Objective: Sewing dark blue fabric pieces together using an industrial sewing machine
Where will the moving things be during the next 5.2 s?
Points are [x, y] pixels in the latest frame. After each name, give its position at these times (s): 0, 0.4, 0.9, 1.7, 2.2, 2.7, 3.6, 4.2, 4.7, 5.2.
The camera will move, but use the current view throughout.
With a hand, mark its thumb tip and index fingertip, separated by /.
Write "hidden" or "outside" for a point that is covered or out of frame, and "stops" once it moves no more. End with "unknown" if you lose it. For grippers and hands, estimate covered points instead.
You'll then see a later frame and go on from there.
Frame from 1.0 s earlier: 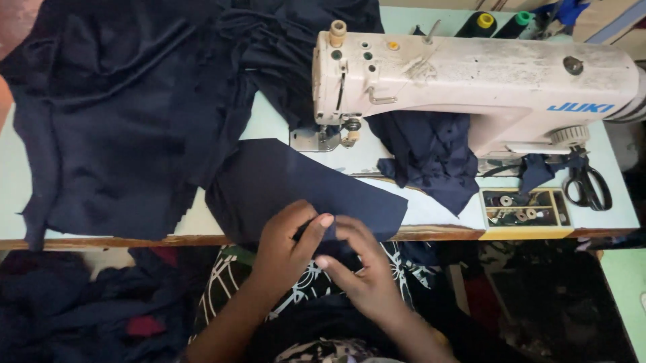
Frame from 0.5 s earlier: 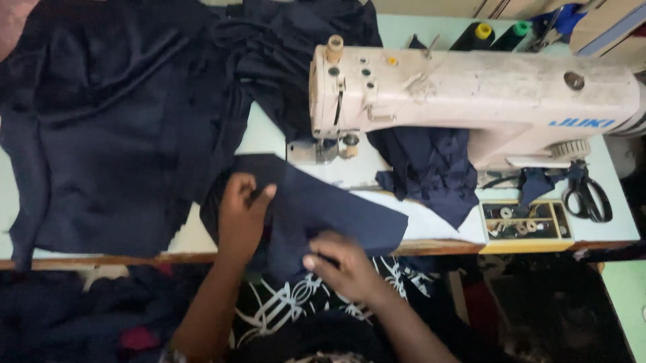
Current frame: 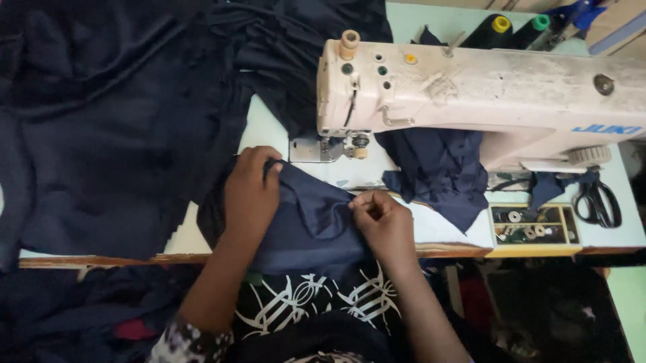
dark blue fabric piece: [298, 217] [300, 217] [321, 208] [336, 199] [327, 201] [279, 196] [271, 193] [272, 194] [272, 179] [278, 171]
left hand: [278, 164]/[279, 159] [284, 160]/[282, 138] [347, 198]/[333, 163] [347, 176]/[338, 144] [338, 176]/[338, 144] [320, 192]/[335, 162] [322, 196]/[328, 184] [329, 233]/[337, 205] [329, 190]/[333, 174] [330, 174]/[331, 162]
right hand: [353, 208]/[354, 205] [352, 207]/[360, 201] [446, 202]/[445, 199] [507, 206]/[508, 177] [515, 206]/[520, 172] [473, 215]/[482, 200] [330, 206]/[334, 206] [337, 243]/[332, 229] [340, 215]/[332, 200] [346, 157]/[351, 162]

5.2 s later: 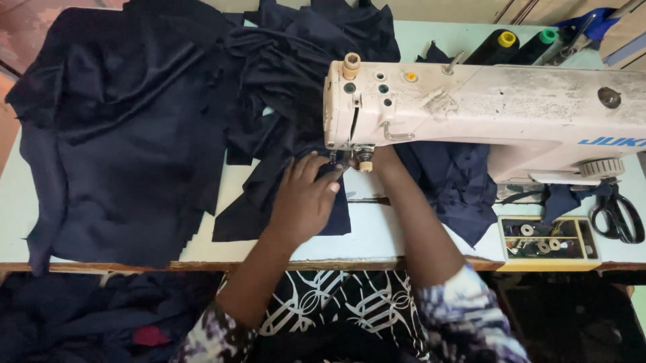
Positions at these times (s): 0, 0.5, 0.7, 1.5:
dark blue fabric piece: [288, 182] [285, 146] [280, 144] [285, 138]
left hand: [337, 184]/[339, 173] [317, 158]/[322, 161] [326, 159]/[324, 157] [324, 166]/[326, 157]
right hand: [354, 167]/[359, 172] [361, 162]/[372, 156] [426, 177]/[428, 168] [396, 189]/[393, 167]

